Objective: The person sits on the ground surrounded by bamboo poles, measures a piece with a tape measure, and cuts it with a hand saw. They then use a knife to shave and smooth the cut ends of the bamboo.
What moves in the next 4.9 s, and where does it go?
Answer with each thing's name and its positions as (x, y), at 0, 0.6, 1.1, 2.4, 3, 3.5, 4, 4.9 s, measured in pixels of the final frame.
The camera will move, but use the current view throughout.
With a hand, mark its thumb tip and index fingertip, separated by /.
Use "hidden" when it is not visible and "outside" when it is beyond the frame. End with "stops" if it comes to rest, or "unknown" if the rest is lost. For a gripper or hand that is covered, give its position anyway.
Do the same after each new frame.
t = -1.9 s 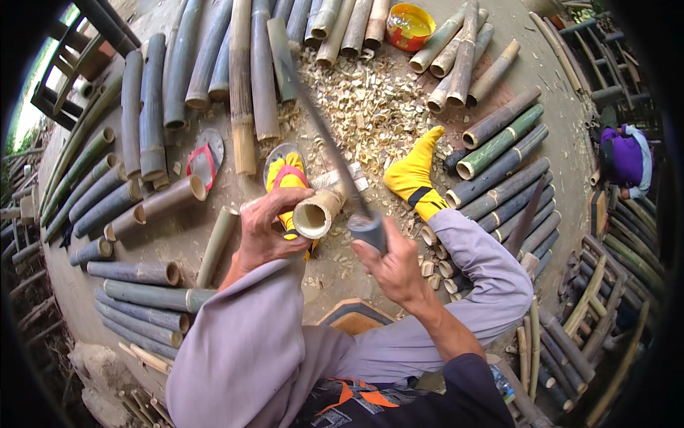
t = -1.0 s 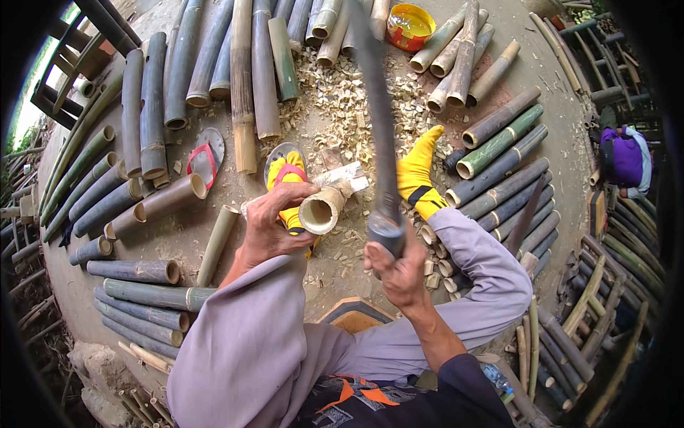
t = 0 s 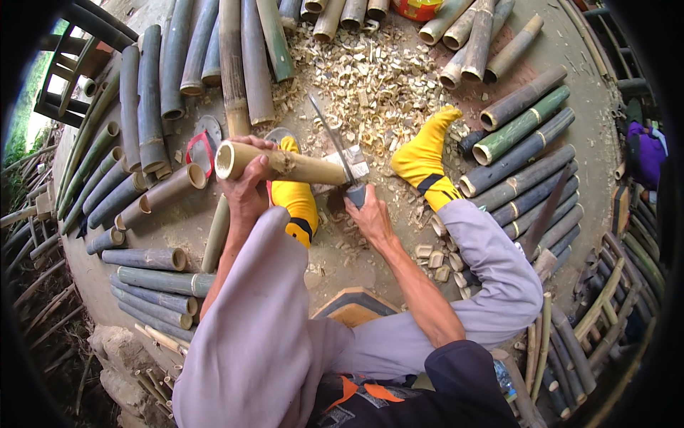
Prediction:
machete with grey handle: (338, 152) (339, 144) (345, 130) (344, 142) (347, 159) (343, 145) (334, 147) (372, 113)
left hand: (265, 159)/(245, 139) (253, 174)/(239, 147) (244, 194)/(233, 158) (238, 176)/(233, 147) (237, 205)/(226, 162) (235, 208)/(230, 161) (246, 195)/(248, 153) (264, 190)/(246, 162)
right hand: (345, 200)/(361, 196) (345, 198)/(362, 192) (351, 195)/(366, 190) (352, 200)/(364, 192) (350, 199)/(365, 187) (351, 196)/(365, 190) (344, 201)/(358, 195) (356, 195)/(371, 182)

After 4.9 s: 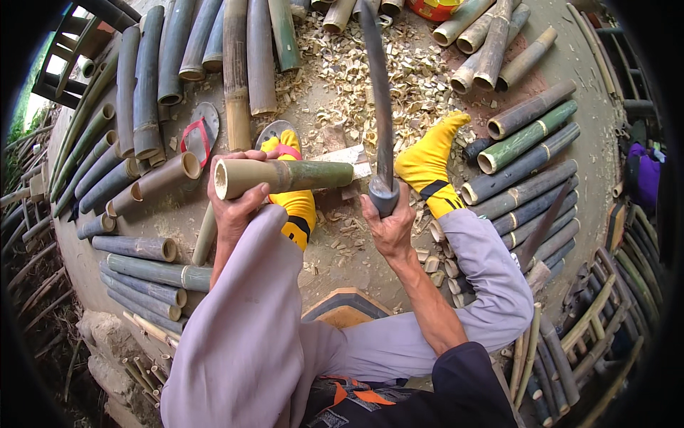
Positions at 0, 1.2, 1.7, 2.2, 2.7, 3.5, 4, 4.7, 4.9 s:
machete with grey handle: (383, 112) (343, 126) (343, 138) (349, 133) (354, 123) (348, 147) (376, 127) (357, 116) (346, 140)
green and tan bamboo tube with a node: (285, 175) (278, 183) (288, 177) (283, 183) (281, 189) (296, 139) (249, 136) (282, 160) (286, 162)
left hand: (264, 189)/(246, 157) (256, 209)/(229, 168) (281, 194)/(248, 154) (258, 207)/(239, 173) (261, 216)/(233, 182) (294, 153)/(298, 138) (206, 121)/(192, 104) (249, 145)/(238, 133) (254, 147)/(242, 134)
right hand: (360, 197)/(376, 184) (346, 198)/(359, 190) (348, 196)/(363, 193) (353, 195)/(368, 187) (353, 195)/(369, 185) (350, 206)/(358, 207) (368, 200)/(382, 190) (350, 199)/(368, 189) (349, 195)/(364, 190)

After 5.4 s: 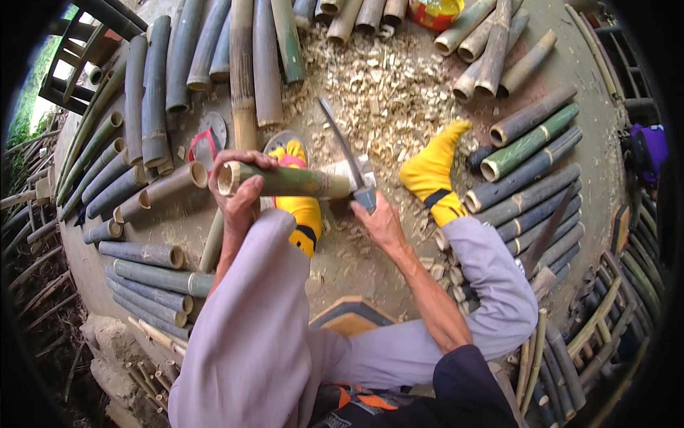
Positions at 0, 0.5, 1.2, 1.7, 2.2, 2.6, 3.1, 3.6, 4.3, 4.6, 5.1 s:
machete with grey handle: (348, 153) (352, 144) (350, 148) (350, 141) (355, 124) (358, 124) (357, 135) (366, 124) (352, 159) (358, 158) (353, 149)
green and tan bamboo tube with a node: (286, 182) (278, 173) (289, 181) (282, 189) (288, 188) (289, 192) (287, 169) (295, 172) (300, 186) (301, 185) (305, 190)
left hand: (259, 184)/(251, 159) (238, 173)/(223, 144) (256, 195)/(238, 166) (246, 212)/(233, 182) (264, 212)/(252, 186) (263, 217)/(258, 190) (238, 162)/(226, 147) (262, 169)/(243, 154) (262, 199)/(253, 180) (267, 209)/(260, 192) (278, 214)/(266, 181)
right hand: (354, 204)/(368, 200) (359, 202)/(374, 197) (353, 201)/(369, 197) (356, 201)/(371, 198) (353, 209)/(366, 197) (353, 207)/(364, 196) (358, 203)/(374, 194) (362, 199)/(379, 188) (362, 209)/(374, 200) stops

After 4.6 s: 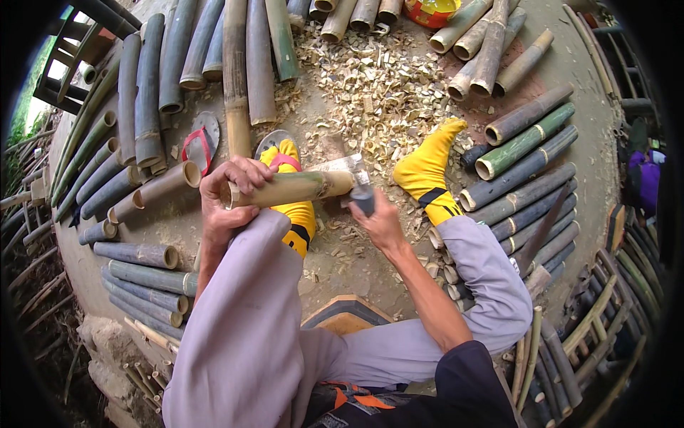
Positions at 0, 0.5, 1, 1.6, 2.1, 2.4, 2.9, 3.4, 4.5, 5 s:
machete with grey handle: (348, 158) (344, 149) (343, 146) (360, 125) (332, 155) (359, 128) (330, 159) (334, 191) (307, 203) (276, 187)
green and tan bamboo tube with a node: (291, 187) (294, 192) (290, 192) (297, 203) (303, 206) (303, 210) (305, 212) (300, 205) (290, 226) (285, 225)
left hand: (256, 212)/(249, 195) (268, 216)/(255, 184) (249, 231)/(241, 205) (263, 245)/(253, 229) (270, 254)/(269, 250) (256, 264)/(264, 258) (257, 266)/(262, 263) (285, 228)/(278, 200) (277, 215)/(294, 242) (273, 216)/(289, 237)
right hand: (353, 207)/(365, 196) (353, 205)/(364, 196) (350, 201)/(362, 199) (347, 202)/(361, 194) (350, 202)/(359, 194) (352, 206)/(362, 193) (351, 208)/(364, 199) (341, 231)/(354, 214) (332, 227)/(342, 218) (321, 237)/(331, 222)

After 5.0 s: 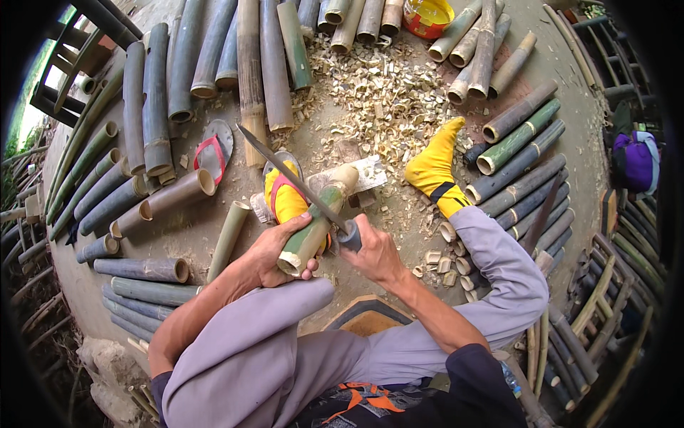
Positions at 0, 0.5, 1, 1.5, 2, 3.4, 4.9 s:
machete with grey handle: (301, 187) (352, 185) (346, 218) (348, 201) (352, 155) (344, 191) (332, 206)
left hand: (307, 212)/(321, 233) (312, 225)/(328, 236) (313, 211)/(330, 236) stops
right hand: (347, 234)/(357, 220) (361, 223)/(373, 212) (351, 235)/(363, 221) (353, 223)/(365, 211) (354, 218)/(365, 205) (353, 225)/(365, 210) (348, 236)/(358, 220)

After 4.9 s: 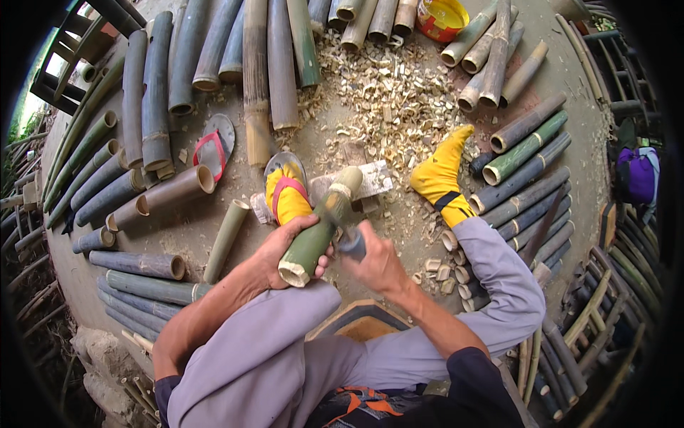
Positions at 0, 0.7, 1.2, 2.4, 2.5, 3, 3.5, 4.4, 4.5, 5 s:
machete with grey handle: (336, 214) (354, 194) (366, 183) (373, 175) (373, 175) (375, 176) (374, 174) (381, 174) (381, 173) (381, 178)
green and tan bamboo tube with a node: (320, 227) (325, 225) (311, 199) (309, 137) stops
short smooth green and tan bamboo tube: (302, 42) (302, 42) (302, 42) (302, 42) (313, 33) (319, 25) (292, 106) (198, 156) (196, 155) (173, 163)
left hand: (315, 216)/(331, 233) (314, 212)/(332, 229) (300, 197)/(314, 200) (337, 73)/(304, 67) (336, 70)/(305, 67) (333, 46)/(332, 54) (279, 108)/(299, 96) (247, 166)/(240, 169) (243, 154)/(246, 160) (164, 164)/(155, 173)
right hand: (350, 245)/(362, 229) (355, 227)/(366, 214) (364, 229)/(377, 221) (372, 236)/(379, 228) (372, 236)/(379, 228) (369, 237)/(376, 229) (367, 235)/(374, 228) (370, 234)/(381, 228) (370, 233)/(380, 228) (371, 233)/(385, 224)

